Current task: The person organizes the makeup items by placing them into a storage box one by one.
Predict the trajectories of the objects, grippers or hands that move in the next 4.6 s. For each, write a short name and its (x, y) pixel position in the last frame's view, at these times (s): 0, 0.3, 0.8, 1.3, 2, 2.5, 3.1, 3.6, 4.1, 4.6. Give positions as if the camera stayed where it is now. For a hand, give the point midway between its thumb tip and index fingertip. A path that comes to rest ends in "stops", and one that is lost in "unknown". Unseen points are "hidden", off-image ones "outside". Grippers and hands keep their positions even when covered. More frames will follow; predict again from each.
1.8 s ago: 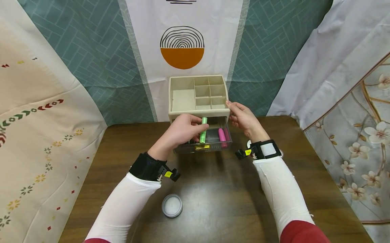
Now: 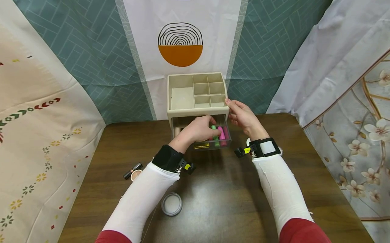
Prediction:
left hand: (216, 129) (216, 128) (209, 119) (198, 143) (203, 150) (196, 150) (157, 151) (134, 153) (134, 166) (130, 168)

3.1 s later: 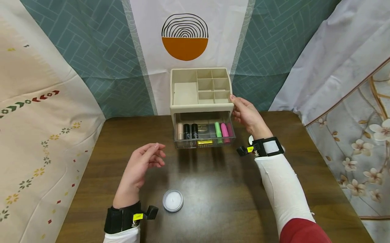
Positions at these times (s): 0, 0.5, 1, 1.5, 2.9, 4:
black lipstick tube: (134, 166) (134, 166) (137, 164) (134, 163) (128, 157) (173, 122)
left hand: (159, 147) (135, 148) (135, 162) (131, 164) (127, 159) (172, 115)

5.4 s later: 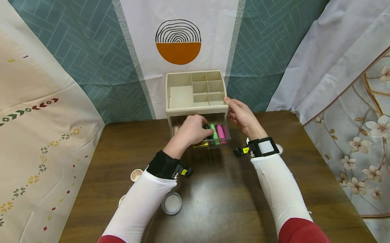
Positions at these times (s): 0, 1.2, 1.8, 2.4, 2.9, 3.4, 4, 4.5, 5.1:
clear plastic drawer with gold handle: (201, 136) (201, 136) (201, 136) (200, 135) (200, 133) (200, 127) (198, 125) stops
left hand: (208, 128) (197, 125) (204, 158) (202, 149) (203, 145) (202, 136) (199, 134) (198, 127) (200, 126)

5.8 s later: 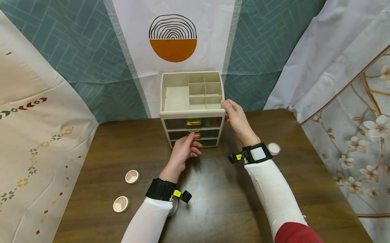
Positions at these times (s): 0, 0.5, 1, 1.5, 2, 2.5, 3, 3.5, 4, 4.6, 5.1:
clear plastic drawer with gold handle: (194, 134) (194, 135) (193, 138) (194, 146) (195, 148) stops
left hand: (195, 135) (195, 136) (195, 142) (197, 156) (197, 160) (198, 161) (197, 162) (180, 171) (134, 162) (138, 175) (136, 179)

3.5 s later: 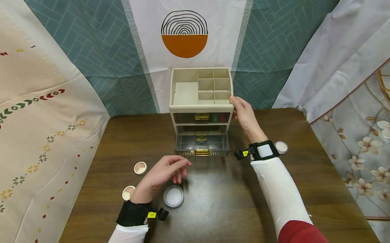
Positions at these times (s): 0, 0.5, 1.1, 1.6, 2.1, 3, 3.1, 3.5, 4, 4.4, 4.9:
small round concealer palette: (140, 168) (140, 168) (142, 166) (141, 167) (143, 163) (151, 153) (153, 152) (163, 145) (187, 137) (202, 139) (212, 141)
left hand: (187, 164) (143, 153) (146, 166) (144, 170) (145, 165) (153, 155) (155, 154) (168, 146) (190, 138) (205, 142) (215, 142)

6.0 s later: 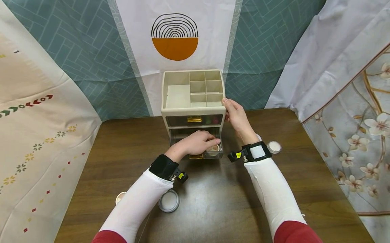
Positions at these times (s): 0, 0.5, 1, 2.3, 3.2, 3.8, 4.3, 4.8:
left hand: (214, 146) (215, 145) (214, 144) (187, 141) (147, 149) (132, 176) (128, 191) (127, 202)

